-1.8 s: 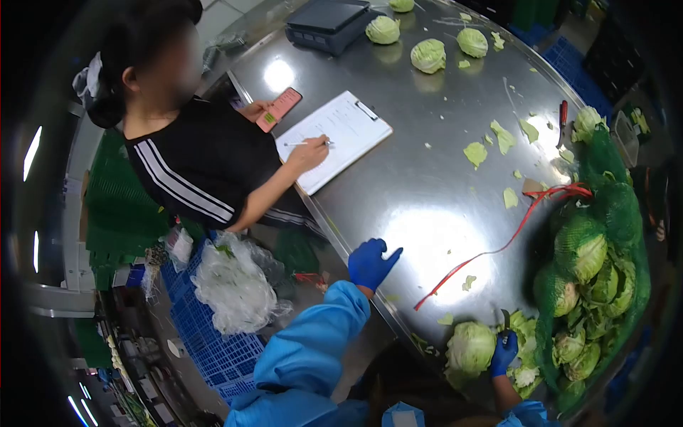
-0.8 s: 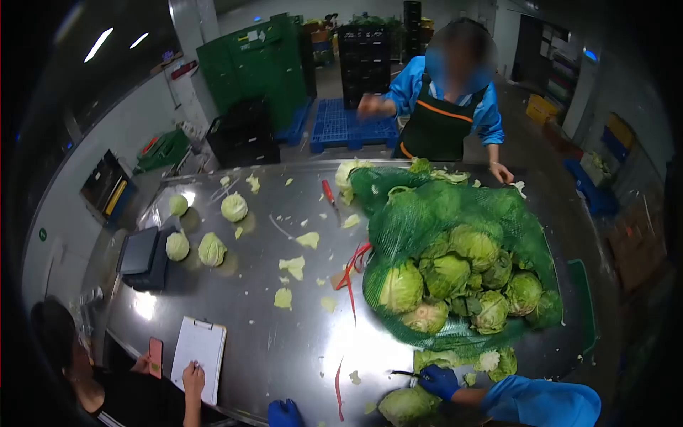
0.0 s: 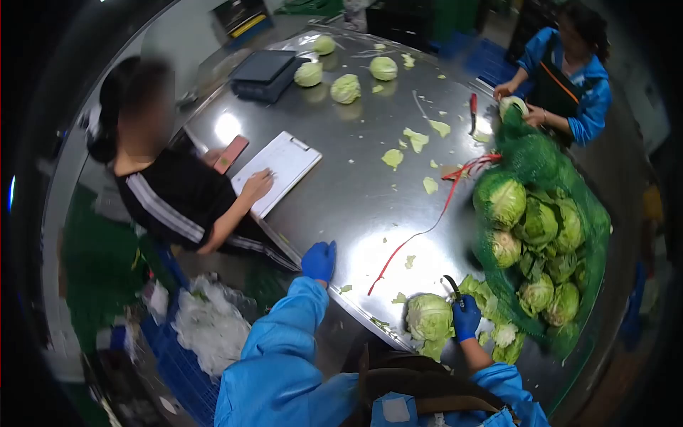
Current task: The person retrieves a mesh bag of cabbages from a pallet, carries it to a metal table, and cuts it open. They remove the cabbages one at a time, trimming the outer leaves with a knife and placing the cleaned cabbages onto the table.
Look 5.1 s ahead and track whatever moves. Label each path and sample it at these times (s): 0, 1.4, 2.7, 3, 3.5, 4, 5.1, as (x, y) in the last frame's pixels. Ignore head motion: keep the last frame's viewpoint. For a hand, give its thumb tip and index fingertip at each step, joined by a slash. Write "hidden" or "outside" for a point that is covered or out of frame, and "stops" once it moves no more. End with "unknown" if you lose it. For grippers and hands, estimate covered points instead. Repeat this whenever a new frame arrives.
curved knife with wooden handle: (457, 294) (368, 242) hidden hidden hidden hidden hidden
left hand: (332, 243)/(325, 252) (340, 248)/(331, 257) (298, 218)/(296, 217) (298, 213)/(294, 215) (299, 228)/(299, 224) stops
right hand: (454, 303)/(459, 300) (375, 241)/(372, 224) (235, 168)/(233, 152) (244, 164)/(239, 151) (277, 178)/(270, 167) (276, 180)/(269, 170) (267, 169)/(260, 161)

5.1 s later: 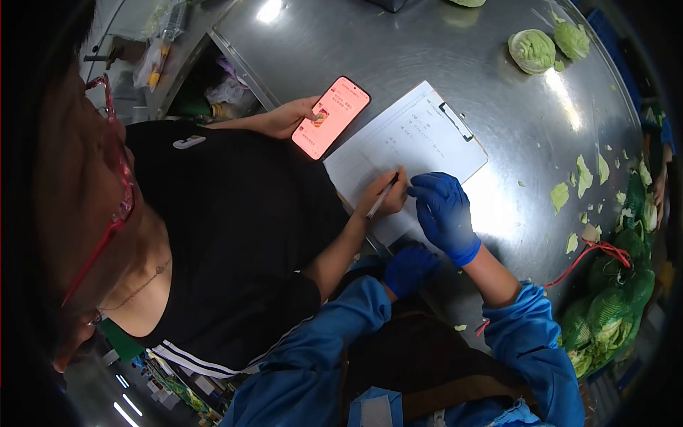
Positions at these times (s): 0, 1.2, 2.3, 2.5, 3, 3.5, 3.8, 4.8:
right hand: (423, 201)/(415, 189) (364, 202)/(358, 156) (350, 176)/(347, 136) (351, 174)/(348, 134) (354, 177)/(346, 141) (503, 183)/(515, 164) (515, 210)/(527, 193) (517, 209)/(528, 194)

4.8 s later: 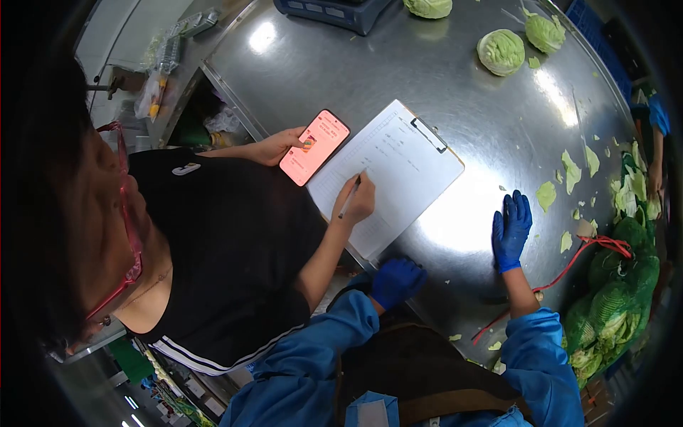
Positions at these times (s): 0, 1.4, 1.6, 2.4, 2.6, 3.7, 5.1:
right hand: (500, 214)/(509, 197) (501, 215)/(509, 197) (500, 215)/(509, 198) (501, 214)/(509, 197) (500, 214)/(509, 197) (500, 213)/(509, 196) (479, 216)/(486, 199)

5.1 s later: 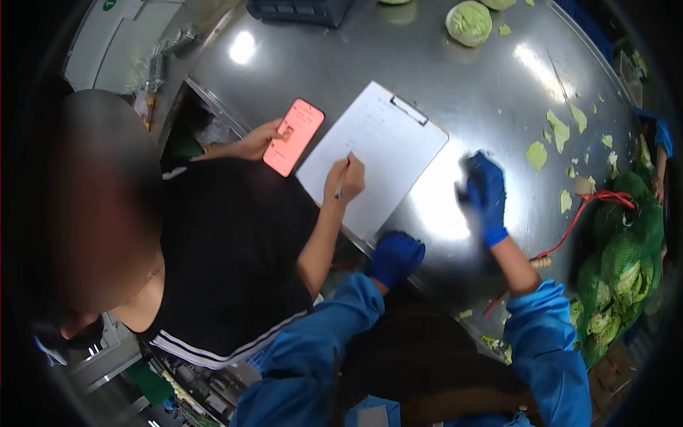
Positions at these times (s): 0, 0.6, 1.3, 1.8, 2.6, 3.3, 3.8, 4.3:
right hand: (470, 182)/(474, 162) (369, 156)/(365, 140) (466, 193)/(467, 169) (472, 204)/(473, 185) stops

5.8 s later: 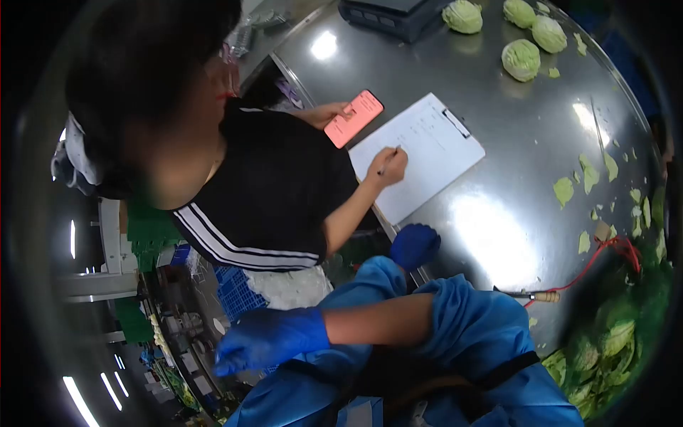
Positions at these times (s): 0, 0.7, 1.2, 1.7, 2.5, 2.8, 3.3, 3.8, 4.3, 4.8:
left hand: (436, 239)/(430, 240) (436, 240)/(429, 243) (436, 240)/(429, 243) (437, 240)/(428, 244) (436, 242)/(429, 243) (438, 246)/(433, 242) (514, 369)/(531, 350) (579, 363)/(596, 326) (609, 333)/(636, 311) (551, 267)/(551, 242)
right hand: (223, 378)/(233, 365) (309, 300)/(298, 293) (421, 217)/(410, 211) (433, 150)/(424, 147) (516, 300)/(513, 292) (539, 391)/(542, 386) (530, 382)/(539, 372) (538, 406)/(550, 400) (583, 348)/(592, 336) (563, 368)/(571, 357)

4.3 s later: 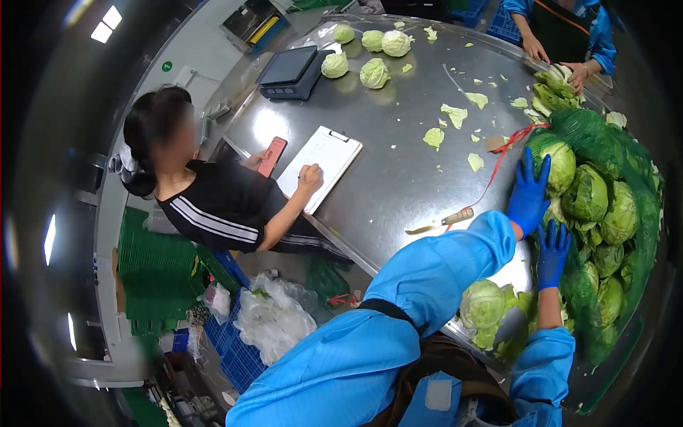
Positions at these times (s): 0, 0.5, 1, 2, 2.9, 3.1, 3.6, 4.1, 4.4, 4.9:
curved knife with wooden handle: (441, 222) (441, 222) (481, 242) (522, 293) (534, 285) (534, 287) (527, 297) (522, 293) (540, 272) (516, 291)
pale green cabbage: (482, 304) (482, 304) (482, 304) (497, 290) (500, 296) (491, 299) (503, 287) (511, 285) (512, 302) (483, 299)
left hand: (545, 202)/(544, 155) (440, 188)/(425, 170) (484, 252)/(494, 245) (493, 313)/(498, 259) (492, 320)/(503, 272) (476, 318)/(496, 272) (499, 312)/(498, 261) (509, 309)/(507, 261) (501, 321)/(512, 278) (490, 298)/(480, 271)
right hand: (545, 244)/(540, 225) (534, 273)/(533, 257) (519, 306)/(535, 278) (516, 309)/(525, 299) (525, 294)/(529, 293) (522, 302)/(531, 294) (522, 307)/(531, 292) (524, 314)/(531, 292) (538, 285)/(545, 271) (513, 289)/(519, 286)

